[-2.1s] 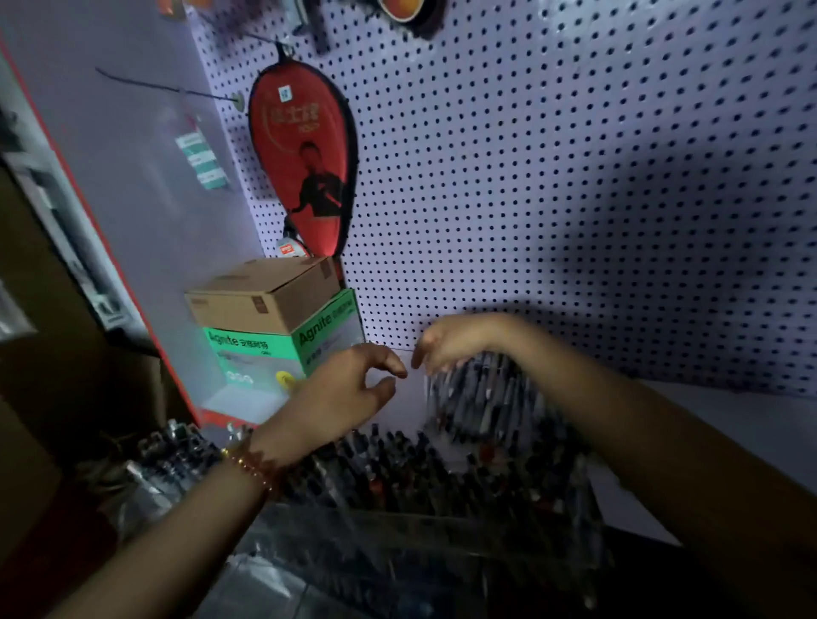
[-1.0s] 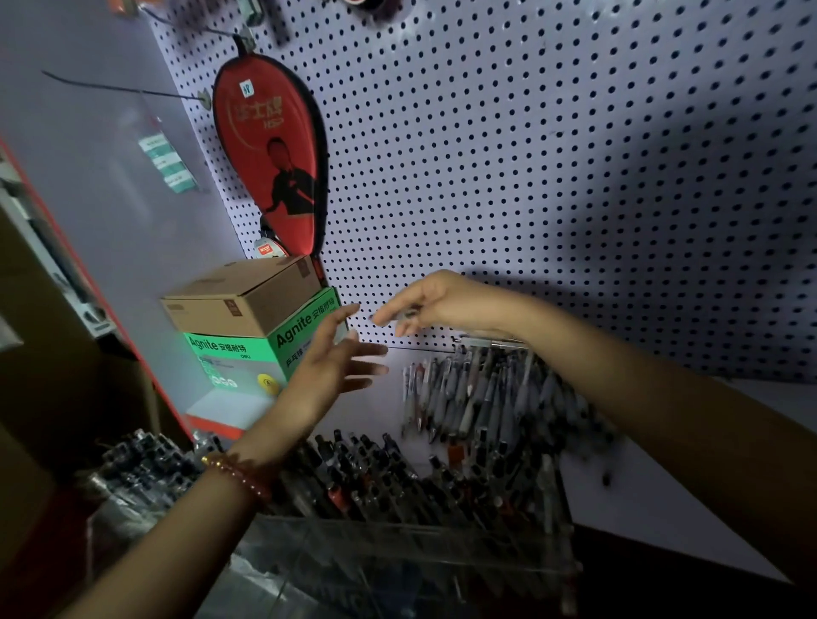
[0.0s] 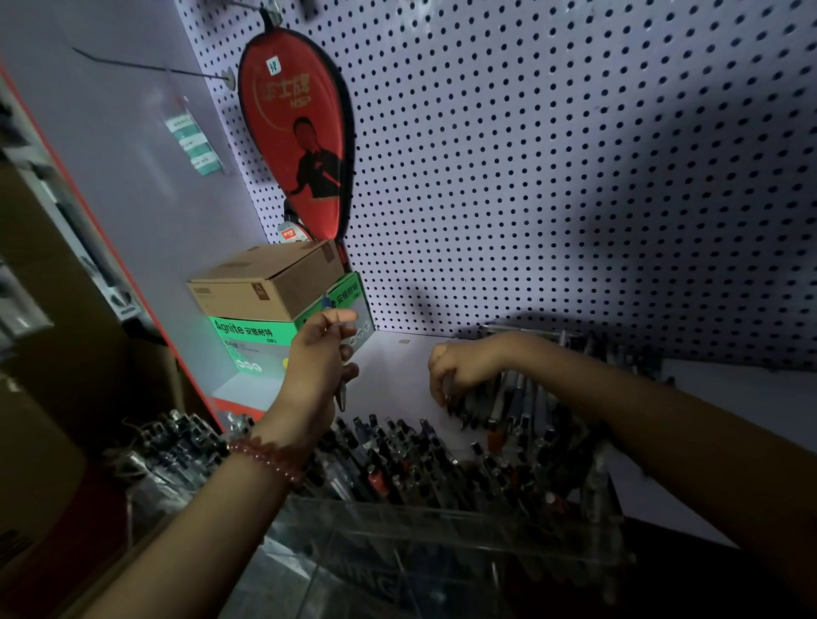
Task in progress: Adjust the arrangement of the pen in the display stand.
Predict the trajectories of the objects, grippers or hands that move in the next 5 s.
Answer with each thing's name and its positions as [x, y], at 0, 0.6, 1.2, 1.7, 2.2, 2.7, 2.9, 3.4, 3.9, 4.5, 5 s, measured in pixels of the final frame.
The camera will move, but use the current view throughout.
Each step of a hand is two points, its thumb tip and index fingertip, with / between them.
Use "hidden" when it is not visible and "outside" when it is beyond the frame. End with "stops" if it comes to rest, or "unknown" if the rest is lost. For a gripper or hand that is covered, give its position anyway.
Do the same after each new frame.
bunch of clear pens with white grips: [340, 374] [349, 335] [153, 407] [81, 441] [104, 516] [122, 519] [123, 516] [144, 564] [153, 563] [143, 571] [155, 568]
left hand: [331, 326]/[355, 317] [337, 269]/[363, 269] [157, 353]/[178, 370] [104, 459]/[98, 403] [137, 557]/[108, 517] [146, 568]/[134, 540] [140, 558]/[116, 537] [147, 575]/[110, 548] [167, 569]/[154, 546] [161, 565]/[133, 566] [153, 575]/[132, 516]
right hand: [451, 387]/[440, 400] [356, 271]/[321, 260] [220, 469]/[113, 467] [107, 480]/[164, 421] [40, 530]/[123, 513] [79, 516]/[124, 491] [91, 521]/[128, 492] [137, 559]/[149, 544] [161, 547]/[180, 545] [132, 550]/[158, 536] [182, 556]/[175, 550]

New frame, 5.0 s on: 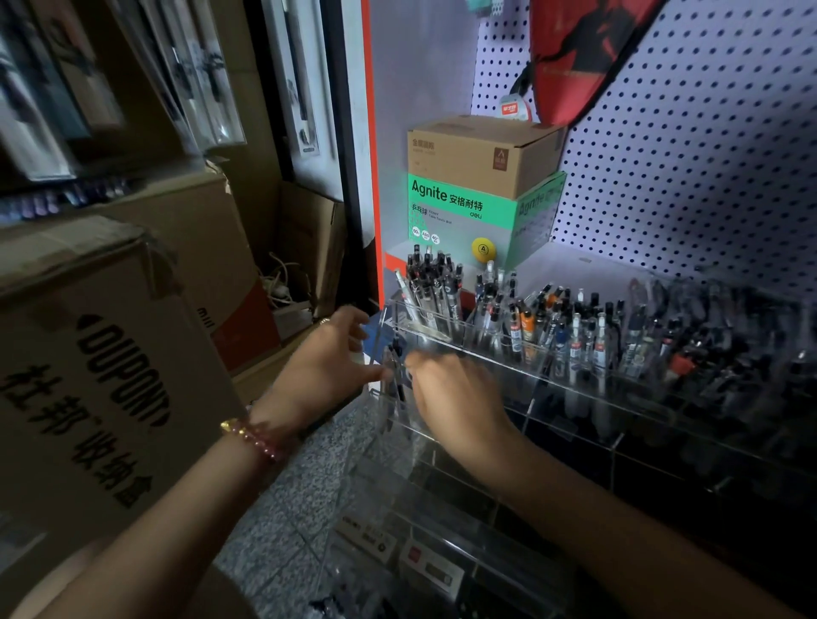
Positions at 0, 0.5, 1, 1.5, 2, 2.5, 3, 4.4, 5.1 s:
pair of clear pens, one with red trim: hidden hidden hidden [783, 244] [730, 228] [726, 210] [761, 100] [416, 359] [404, 377]
left hand: [391, 375]/[370, 324] [538, 252]/[540, 226] [695, 259]/[699, 267] [699, 245]/[699, 254] [688, 241]/[673, 228] [665, 233]/[694, 246] [647, 103]/[694, 142] [382, 353]/[386, 342] [380, 365]/[393, 350]
right hand: [421, 368]/[409, 362] [592, 163]/[574, 175] [741, 249]/[716, 248] [740, 254]/[716, 254] [712, 232]/[719, 202] [735, 279]/[723, 279] [675, 171]/[668, 156] [387, 346]/[423, 366] [387, 375]/[412, 382]

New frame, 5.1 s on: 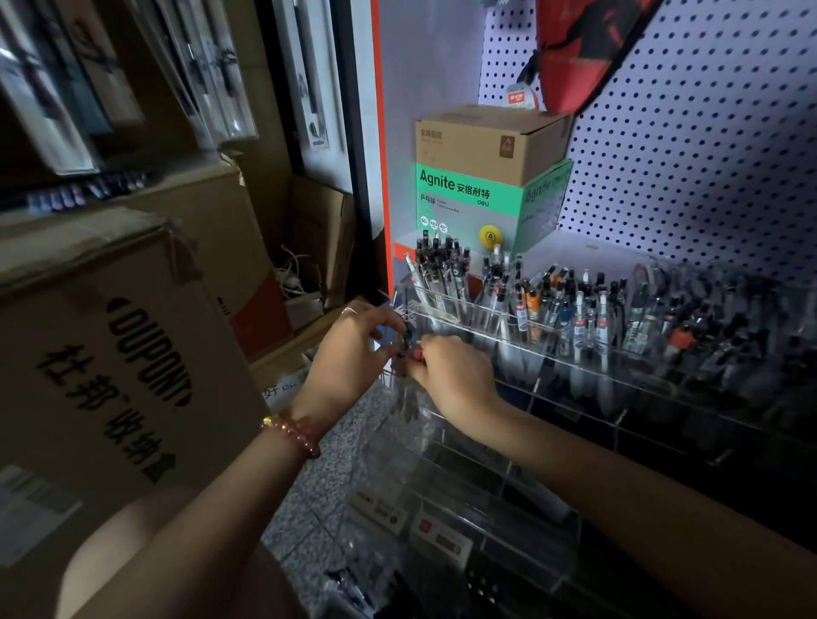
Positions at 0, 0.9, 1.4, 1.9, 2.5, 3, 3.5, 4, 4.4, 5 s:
pair of clear pens, one with red trim: [415, 356] [406, 368] [405, 375] [406, 365] stops
bunch of clear pens with pale grips: hidden hidden hidden hidden hidden [709, 299] [756, 228] [684, 143] [562, 120] [471, 268]
left hand: [391, 346]/[404, 331] [391, 331]/[402, 319] [395, 344]/[402, 323] [437, 254]/[439, 236] [698, 210]/[703, 215] [678, 240]/[686, 250] [701, 208]/[696, 228] [688, 84]/[735, 99] [558, 94]/[575, 154] [404, 248]/[414, 276]
right hand: [398, 355]/[422, 362] [401, 353]/[424, 352] [431, 363]/[414, 372] [461, 270]/[442, 278] [754, 204]/[732, 201] [717, 297]/[687, 293] [753, 233]/[716, 230] [682, 191]/[643, 170] [644, 72]/[650, 52] [470, 220]/[479, 245]

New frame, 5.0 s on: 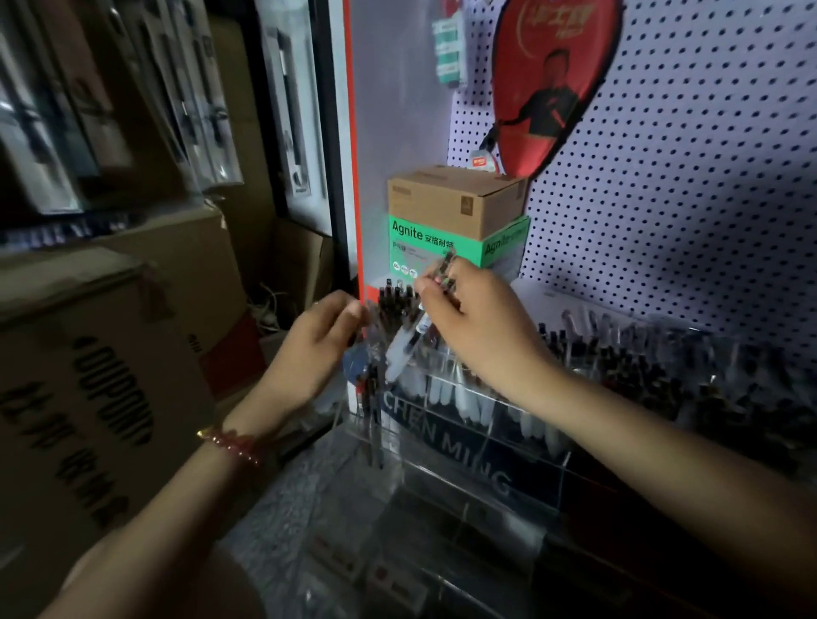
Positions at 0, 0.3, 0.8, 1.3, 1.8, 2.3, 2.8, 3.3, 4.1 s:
bunch of clear pens with pale grips: [419, 319] [393, 364] [388, 402] [377, 403] [373, 408] [373, 403] [373, 398] [377, 401] [375, 406]
left hand: [362, 298]/[371, 323] [351, 357]/[366, 351] [347, 377]/[357, 372] [356, 393]/[365, 387] [364, 378]/[374, 367] [360, 391]/[368, 352] [357, 392]/[362, 360] [364, 388]/[366, 359] [379, 389]/[369, 366]
right hand: [417, 277]/[426, 298] [387, 349]/[401, 364] [365, 394]/[391, 414] [370, 400]/[387, 407] [392, 402]/[397, 418] [400, 404]/[399, 409] [373, 413]/[383, 423] [371, 405]/[382, 371] [381, 398]/[387, 396]

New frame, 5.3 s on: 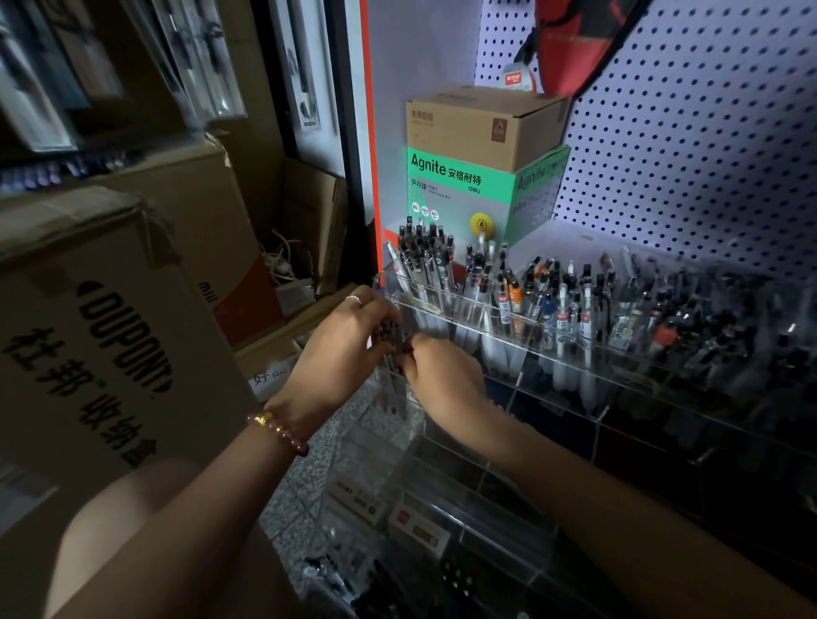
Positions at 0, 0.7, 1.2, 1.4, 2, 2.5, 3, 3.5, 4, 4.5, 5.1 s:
pair of gray-grip pens: hidden hidden hidden hidden [773, 264] [763, 145] [638, 126] [487, 142] [451, 261] [407, 321] [413, 355]
left hand: [384, 346]/[397, 318] [450, 241]/[450, 230] [681, 195]/[688, 196] [702, 221]/[707, 224] [718, 215]/[711, 227] [803, 90]/[797, 153] [614, 136]/[602, 185] [455, 176]/[456, 223] [411, 306]/[413, 307] [372, 333]/[377, 311] [370, 344]/[383, 331]
right hand: [408, 347]/[411, 348] [472, 215]/[456, 221] [738, 196]/[720, 192] [773, 289]/[715, 280] [780, 251]/[774, 257] [779, 133]/[744, 121] [721, 92]/outside [552, 165]/[589, 40] [430, 226]/[467, 278] [384, 304]/[395, 299] [396, 365]/[430, 370]

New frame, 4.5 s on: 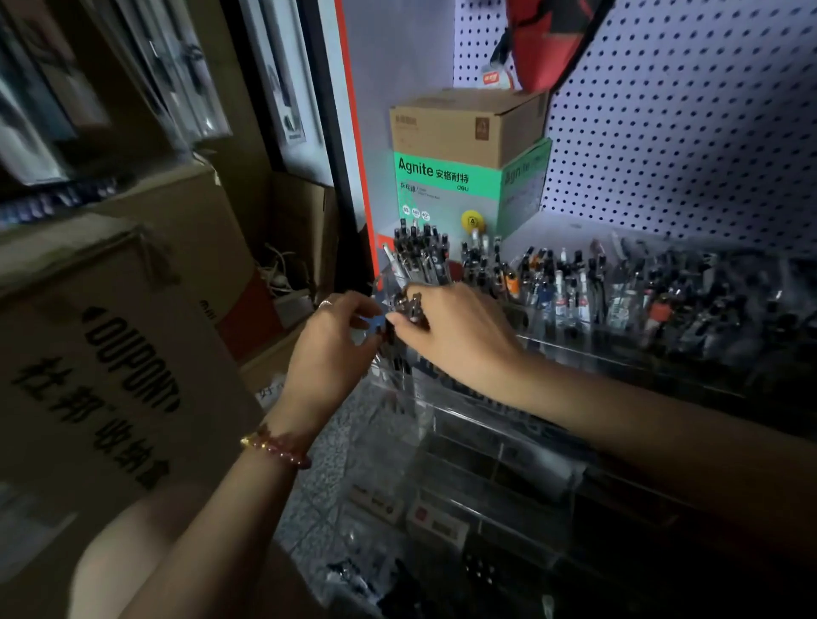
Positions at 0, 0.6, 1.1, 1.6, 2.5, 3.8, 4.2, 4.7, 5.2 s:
pair of gray-grip pens: [410, 319] [417, 352] [406, 355] [402, 349] [397, 345] hidden hidden hidden hidden
pink pen with orange top: [623, 262] [623, 262] [623, 262] [623, 262] [623, 262] [623, 262] [623, 262] [608, 239] [735, 154]
left hand: [376, 334]/[379, 313] [375, 345]/[386, 332] [385, 357]/[389, 324] [383, 324]/[386, 318] [396, 350]/[393, 322] [606, 151]/[613, 147] [624, 267]/[629, 258] [606, 252]/[600, 239] [699, 207]/[680, 207]
right hand: [386, 304]/[396, 299] [402, 364]/[435, 366] [405, 363]/[413, 365] [400, 357]/[424, 365] [415, 356]/[413, 351] [635, 71]/[615, 89] [766, 116]/[736, 135] [705, 182]/[688, 204] [739, 105]/[745, 149]

